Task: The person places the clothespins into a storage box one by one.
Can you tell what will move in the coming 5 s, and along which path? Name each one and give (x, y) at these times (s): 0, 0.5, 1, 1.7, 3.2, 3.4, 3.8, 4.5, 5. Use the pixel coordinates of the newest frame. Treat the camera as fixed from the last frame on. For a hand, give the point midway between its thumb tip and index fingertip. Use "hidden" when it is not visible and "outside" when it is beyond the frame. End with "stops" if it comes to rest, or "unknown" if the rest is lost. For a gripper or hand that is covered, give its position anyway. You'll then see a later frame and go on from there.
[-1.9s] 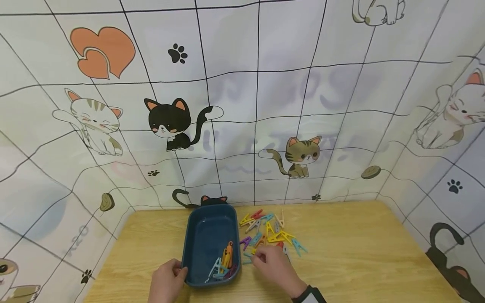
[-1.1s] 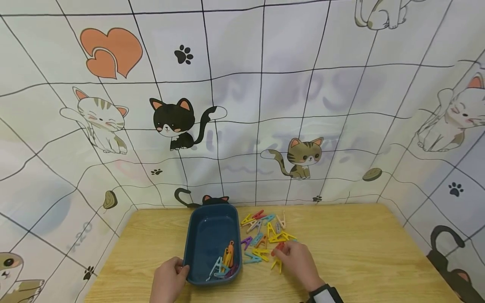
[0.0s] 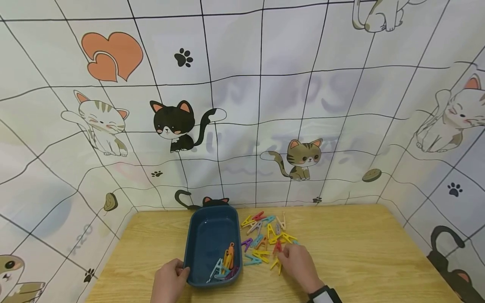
red clothespin: (278, 247) (260, 247) (238, 255) (234, 265) stops
gray clothespin: (287, 256) (287, 256) (287, 256) (287, 256) (287, 256) (287, 256) (287, 256) (279, 250) (253, 251)
right hand: (286, 259) (270, 258) (252, 266) (248, 270) (294, 261) (295, 265) (296, 266) (287, 258) (263, 260)

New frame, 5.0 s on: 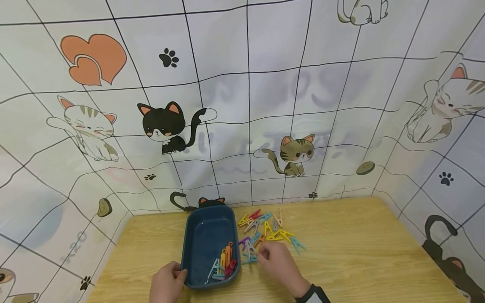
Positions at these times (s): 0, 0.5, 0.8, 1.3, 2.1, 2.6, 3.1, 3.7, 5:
gray clothespin: (250, 249) (237, 255) (232, 263) (227, 265) stops
yellow clothespin: (276, 259) (276, 259) (276, 259) (276, 259) (276, 259) (276, 259) (275, 259) (270, 257) (233, 256)
right hand: (261, 258) (247, 262) (243, 265) (249, 264) (272, 257) (282, 263) (284, 269) (281, 266) (245, 263)

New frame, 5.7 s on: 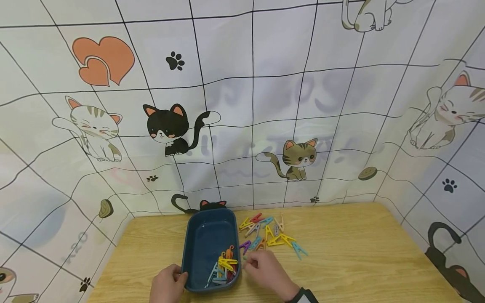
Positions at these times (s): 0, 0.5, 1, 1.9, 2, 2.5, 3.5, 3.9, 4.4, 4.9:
light blue clothespin: (299, 250) (299, 250) (299, 250) (298, 250) (298, 250) (298, 249) (271, 247) (255, 250) (240, 253) (234, 253)
right hand: (252, 268) (267, 261) (287, 256) (309, 251) (309, 253) (308, 256) (281, 256) (266, 258) (251, 260) (244, 254)

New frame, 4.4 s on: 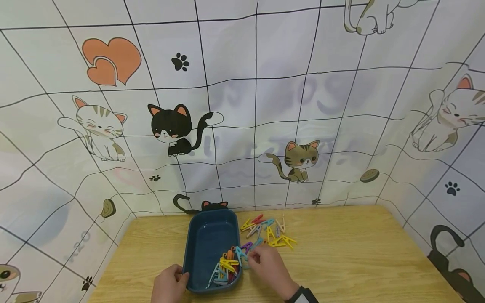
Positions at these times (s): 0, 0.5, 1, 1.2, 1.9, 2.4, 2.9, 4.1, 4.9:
yellow clothespin: (260, 258) (260, 258) (260, 258) (260, 258) (260, 258) (260, 258) (260, 258) (242, 249) (234, 251)
right hand: (253, 260) (245, 255) (254, 258) (259, 257) (266, 257) (270, 257) (270, 258) (254, 249) (245, 250)

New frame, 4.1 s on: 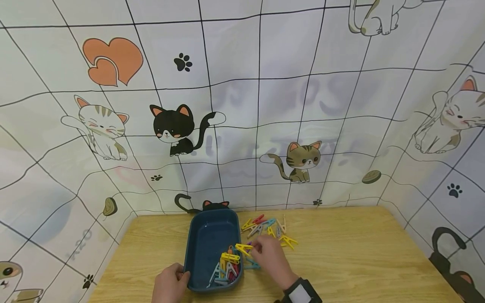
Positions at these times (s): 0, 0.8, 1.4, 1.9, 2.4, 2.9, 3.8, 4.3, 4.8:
orange clothespin: (264, 247) (264, 247) (264, 247) (264, 247) (264, 247) (265, 246) (262, 241) (249, 244) (239, 247)
right hand: (255, 250) (246, 250) (255, 251) (273, 247) (272, 254) (271, 259) (270, 252) (260, 255) (252, 259)

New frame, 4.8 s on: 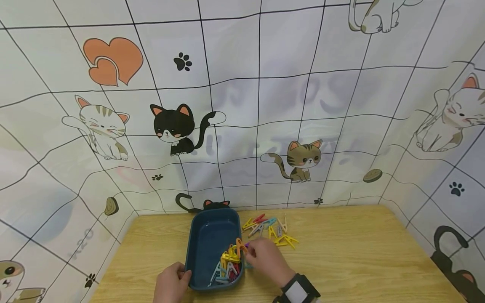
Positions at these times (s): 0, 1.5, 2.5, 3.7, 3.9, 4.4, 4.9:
orange clothespin: (240, 246) (217, 254) stops
light blue clothespin: (254, 263) (254, 263) (254, 263) (255, 263) (256, 263) (245, 255) (237, 257)
right hand: (253, 258) (251, 257) (257, 258) (259, 261) (259, 258) (249, 248) (241, 250)

